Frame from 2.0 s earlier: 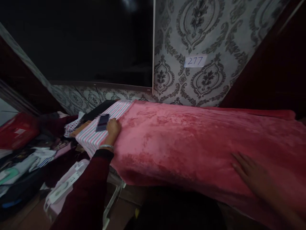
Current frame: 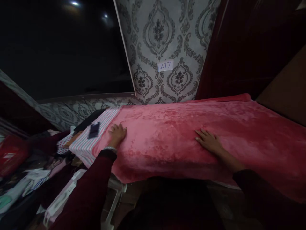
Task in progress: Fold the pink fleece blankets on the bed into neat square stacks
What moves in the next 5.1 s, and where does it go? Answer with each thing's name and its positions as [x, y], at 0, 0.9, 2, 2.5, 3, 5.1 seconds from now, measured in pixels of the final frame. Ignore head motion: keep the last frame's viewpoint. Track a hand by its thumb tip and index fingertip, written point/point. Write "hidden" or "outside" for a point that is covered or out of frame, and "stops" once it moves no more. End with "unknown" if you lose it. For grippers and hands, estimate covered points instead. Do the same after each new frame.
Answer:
left hand: [132, 132]/[129, 127] [127, 113]/[124, 113] [158, 116]/[157, 112] [157, 115]/[156, 112] [156, 116]/[156, 111] [115, 132]/[113, 127]
right hand: [196, 135]/[195, 130] [174, 123]/[173, 119] [245, 107]/[245, 110] [211, 109]/[210, 105] [264, 106]/[268, 110] unknown

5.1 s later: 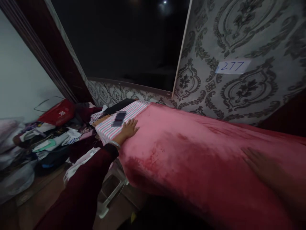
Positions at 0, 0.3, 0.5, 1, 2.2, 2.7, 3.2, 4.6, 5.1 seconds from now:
left hand: [137, 127]/[137, 121] [153, 140]/[155, 129] [153, 141]/[154, 132] [129, 140]/[132, 133] [171, 153]/[173, 144] [169, 152]/[172, 144] [178, 151]/[180, 142] unknown

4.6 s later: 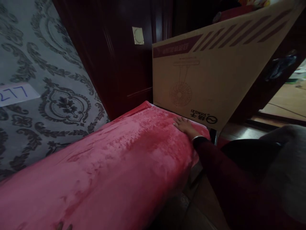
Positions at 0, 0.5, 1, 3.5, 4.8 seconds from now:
right hand: [173, 124]/[172, 119] [170, 130]/[169, 125] [145, 160]/[143, 149] unknown

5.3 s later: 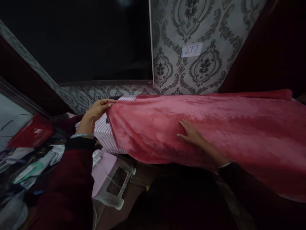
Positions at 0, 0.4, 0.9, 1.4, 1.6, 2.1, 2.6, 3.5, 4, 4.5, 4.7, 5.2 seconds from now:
pink fleece blanket: [196, 131] [195, 130] [195, 131] [197, 134] [199, 132] [193, 133] [195, 132] [195, 116] [193, 128] [195, 130] [192, 129] [200, 128]
left hand: [115, 106]/[114, 103] [112, 101]/[112, 97] [116, 105]/[116, 104] [116, 111]/[115, 110] [115, 113]/[113, 114] [114, 109]/[112, 112] [107, 90]/[107, 91] [107, 42]/[107, 45] [154, 73]/[148, 79] [199, 105]/[193, 106] [190, 99]/[184, 99] [192, 95]/[186, 95]
right hand: [176, 135]/[178, 122] [169, 132]/[172, 119] [180, 121]/[178, 123] [180, 123]/[178, 123] [179, 123]/[177, 124] [182, 120]/[180, 122] [195, 106]/[194, 109] [229, 58]/[227, 63] [200, 91]/[198, 94] unknown

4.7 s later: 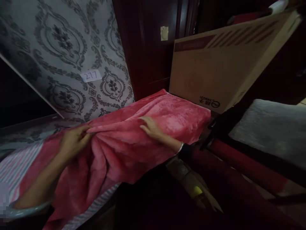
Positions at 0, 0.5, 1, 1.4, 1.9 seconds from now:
pink fleece blanket: [131, 144] [134, 140] [133, 142] [131, 137] [129, 144]
left hand: [93, 133]/[95, 131] [91, 130]/[91, 129] [89, 130]/[90, 130] [81, 121]/[81, 123] [64, 127]/[63, 127]
right hand: [141, 126]/[137, 120] [166, 123]/[163, 113] [160, 122]/[158, 123] [161, 98]/[161, 101] [139, 101]/[138, 105]

